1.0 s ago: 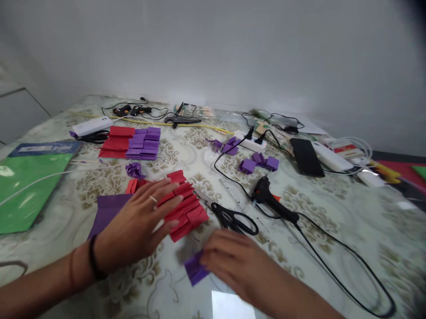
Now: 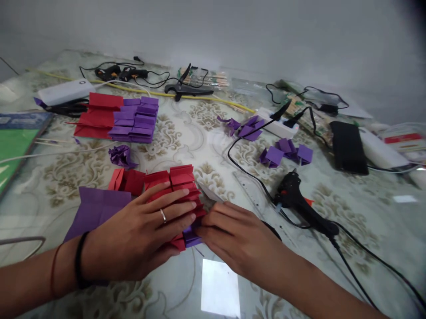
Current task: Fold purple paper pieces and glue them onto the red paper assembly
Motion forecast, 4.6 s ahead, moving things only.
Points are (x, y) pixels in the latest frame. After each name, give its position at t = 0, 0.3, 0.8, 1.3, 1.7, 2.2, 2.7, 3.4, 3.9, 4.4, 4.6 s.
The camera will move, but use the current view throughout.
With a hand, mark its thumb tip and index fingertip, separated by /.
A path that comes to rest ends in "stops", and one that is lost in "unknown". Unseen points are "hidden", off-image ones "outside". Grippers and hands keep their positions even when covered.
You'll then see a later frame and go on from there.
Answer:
small folded purple paper piece: (192, 236) (192, 240) (196, 232) (198, 231) (200, 243) (213, 278) (201, 270) (203, 269) (204, 268) (205, 273) (207, 269)
left hand: (177, 243)/(199, 220) (178, 243)/(198, 227) (183, 240)/(189, 233) (195, 236)/(190, 241) (196, 236)/(193, 254) (190, 261)/(206, 276) (192, 271)/(203, 272) (190, 259)/(200, 273) (193, 264)/(202, 281) (193, 266)/(202, 282) (189, 265)/(203, 278)
right hand: (199, 234)/(198, 239) (199, 233)/(200, 240) (206, 233)/(205, 233) (201, 232)/(203, 237) (201, 234)/(205, 247) (220, 265)/(212, 271) (215, 278)/(209, 284) (213, 268)/(206, 272) (212, 268)/(208, 276) (211, 272)/(207, 279) (217, 268)/(214, 281)

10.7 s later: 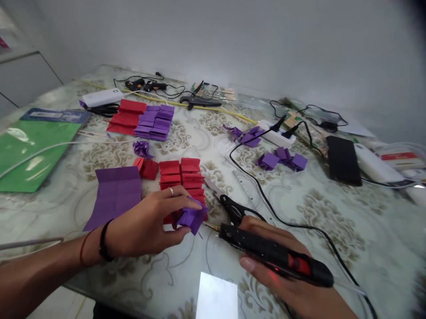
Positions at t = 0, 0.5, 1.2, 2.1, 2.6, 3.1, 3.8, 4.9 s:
small folded purple paper piece: (193, 217) (194, 227) (195, 227) (196, 226) (196, 226) (196, 226) (196, 218) (199, 252)
black hot glue gun with orange trigger: (272, 253) (244, 251) (244, 252) (251, 245) (255, 242) (255, 241) (253, 247) (282, 203)
left hand: (187, 225)/(205, 212) (184, 232)/(204, 227) (181, 232)/(203, 227) (183, 234)/(207, 215) (184, 236)/(206, 212) (185, 235)/(206, 210) (186, 230)/(201, 207) (185, 264)/(214, 233)
right hand: (236, 252)/(238, 253) (226, 257)/(225, 238) (228, 256)/(227, 233) (229, 246)/(232, 230) (232, 238)/(235, 242) (232, 237)/(239, 245) (233, 250)/(235, 226) (258, 230)/(252, 214)

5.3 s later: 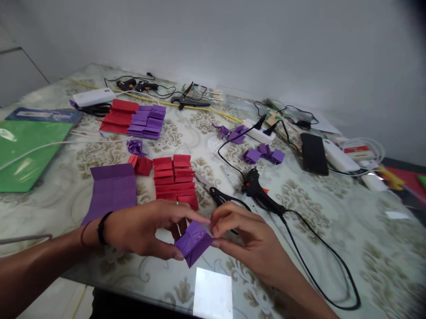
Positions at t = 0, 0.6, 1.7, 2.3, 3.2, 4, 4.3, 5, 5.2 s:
small folded purple paper piece: (194, 243) (200, 243) (196, 237) (196, 239) (194, 228) (191, 228) (194, 230) (191, 233) (191, 232)
left hand: (182, 254)/(211, 224) (185, 249)/(203, 235) (191, 235)/(210, 232) (193, 233)/(192, 239) (182, 217)/(190, 225) (189, 240)/(200, 218) (188, 238)/(205, 221) (182, 239)/(206, 226) (183, 245)/(203, 230)
right hand: (209, 239)/(214, 241) (210, 240)/(216, 244) (201, 230)/(203, 237) (195, 236)/(197, 240) (233, 203)/(232, 214) (269, 182)/(271, 186) (198, 228)/(195, 214) (198, 231)/(194, 207) (198, 231)/(195, 208)

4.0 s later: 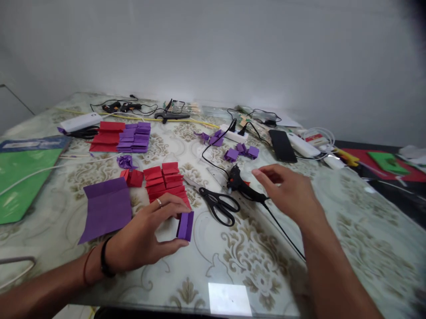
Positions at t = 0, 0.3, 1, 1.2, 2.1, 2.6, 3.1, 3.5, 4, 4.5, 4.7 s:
small folded purple paper piece: (185, 226) (188, 228) (186, 232) (186, 231) (191, 223) (190, 226) (191, 225) (181, 214) (176, 211) (180, 219) (180, 222)
black hot glue gun with orange trigger: (241, 183) (241, 183) (241, 183) (241, 183) (241, 183) (241, 183) (241, 183) (238, 182) (265, 175) (214, 224) (209, 225)
left hand: (185, 238)/(191, 215) (184, 237)/(195, 216) (179, 239)/(198, 222) (181, 244)/(195, 226) (183, 224)/(194, 216) (185, 224)/(192, 214) (185, 221)/(180, 231) (178, 211)/(163, 226) (175, 208)/(167, 222) (178, 214)/(172, 224) (178, 216)/(174, 228)
right hand: (246, 175)/(250, 178) (191, 225)/(187, 213) (192, 229)/(186, 208) (192, 229)/(187, 208) (192, 222)/(188, 212) (193, 219)/(190, 217) (204, 207)/(194, 195) (243, 190)/(241, 184) (251, 179)/(247, 188) (210, 234)/(211, 232) (206, 235)/(209, 238)

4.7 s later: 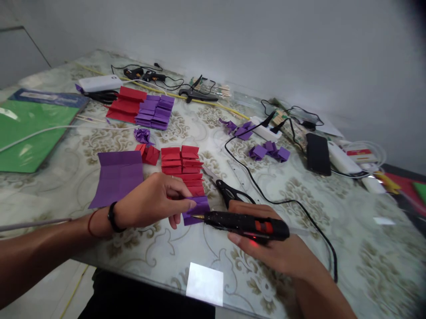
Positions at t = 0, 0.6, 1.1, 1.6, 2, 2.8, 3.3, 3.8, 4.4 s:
small folded purple paper piece: (196, 210) (195, 212) (195, 213) (194, 212) (194, 211) (191, 207) (191, 204) (190, 201) (197, 212)
black hot glue gun with orange trigger: (246, 225) (239, 225) (242, 226) (246, 225) (251, 222) (255, 221) (256, 223) (248, 203) (260, 191)
left hand: (195, 204)/(188, 214) (195, 206)/(188, 216) (194, 207)/(188, 217) (194, 205)/(186, 215) (192, 205)/(185, 215) (191, 201)/(183, 209) (190, 199)/(182, 206) (188, 197)/(180, 204) (194, 204)/(200, 207)
right hand: (225, 230)/(226, 233) (219, 229)/(234, 240) (220, 229)/(236, 240) (225, 226)/(232, 235) (228, 224)/(235, 227) (232, 221)/(242, 231) (233, 220)/(239, 226) (242, 207)/(243, 206) (243, 202)/(241, 185)

